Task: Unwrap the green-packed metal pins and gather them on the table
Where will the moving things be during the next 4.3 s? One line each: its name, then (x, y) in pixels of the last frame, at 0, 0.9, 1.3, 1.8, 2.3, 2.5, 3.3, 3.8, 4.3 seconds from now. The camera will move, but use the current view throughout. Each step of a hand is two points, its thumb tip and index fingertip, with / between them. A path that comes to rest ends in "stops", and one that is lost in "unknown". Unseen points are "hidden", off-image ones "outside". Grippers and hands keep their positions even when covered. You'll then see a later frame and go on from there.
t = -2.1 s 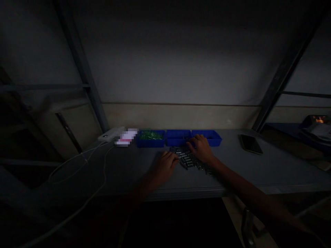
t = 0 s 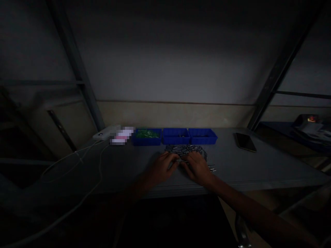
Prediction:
small metal pin: (180, 161) (185, 137) (185, 137) hidden hidden hidden hidden hidden hidden
right hand: (182, 163)/(181, 161) (186, 137)/(187, 138) (185, 137)/(186, 136) (182, 142)/(183, 139) (179, 165)/(178, 162) (181, 162)/(180, 160) stops

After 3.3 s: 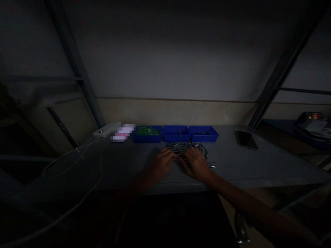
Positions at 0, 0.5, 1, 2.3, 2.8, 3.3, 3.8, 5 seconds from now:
small metal pin: hidden hidden hidden (169, 152) (178, 154) (178, 156) (178, 156) (185, 135)
left hand: (176, 158)/(179, 159) (177, 158)/(179, 157) (176, 158)/(178, 155) (168, 154)/(168, 153) (175, 155)/(175, 156) (176, 158)/(177, 157) (176, 158)/(177, 157) (178, 164)/(180, 158)
right hand: (181, 160)/(180, 158) (180, 160)/(180, 157) (181, 159)/(181, 158) (185, 140)/(186, 138) (180, 161)/(178, 156) (181, 160)/(179, 157) (181, 159)/(181, 159) (185, 135)/(187, 136)

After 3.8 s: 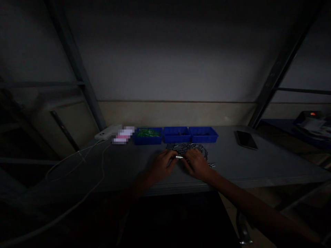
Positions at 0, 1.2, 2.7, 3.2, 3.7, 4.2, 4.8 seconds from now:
small metal pin: (179, 157) (185, 136) hidden hidden hidden hidden hidden
small metal pin: hidden hidden (178, 156) (178, 157) (178, 157) (178, 159) (187, 134)
left hand: (177, 158)/(178, 158) (178, 164)/(180, 158) (175, 158)/(178, 157) (174, 159)/(177, 159) (175, 160)/(180, 155) (174, 158)/(176, 161) (179, 152)/(178, 144)
right hand: (181, 160)/(182, 160) (186, 136)/(188, 137) (180, 160)/(179, 157) (181, 160)/(179, 158) (180, 160)/(180, 160) (180, 162)/(179, 158) (187, 134)/(189, 134)

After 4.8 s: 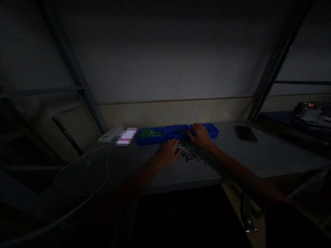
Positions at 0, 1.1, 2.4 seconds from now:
left hand: (182, 150)/(180, 142) (176, 145)/(179, 145) (173, 148)/(176, 148)
right hand: (188, 132)/(190, 132) (181, 142)/(183, 145) (182, 142)/(181, 144)

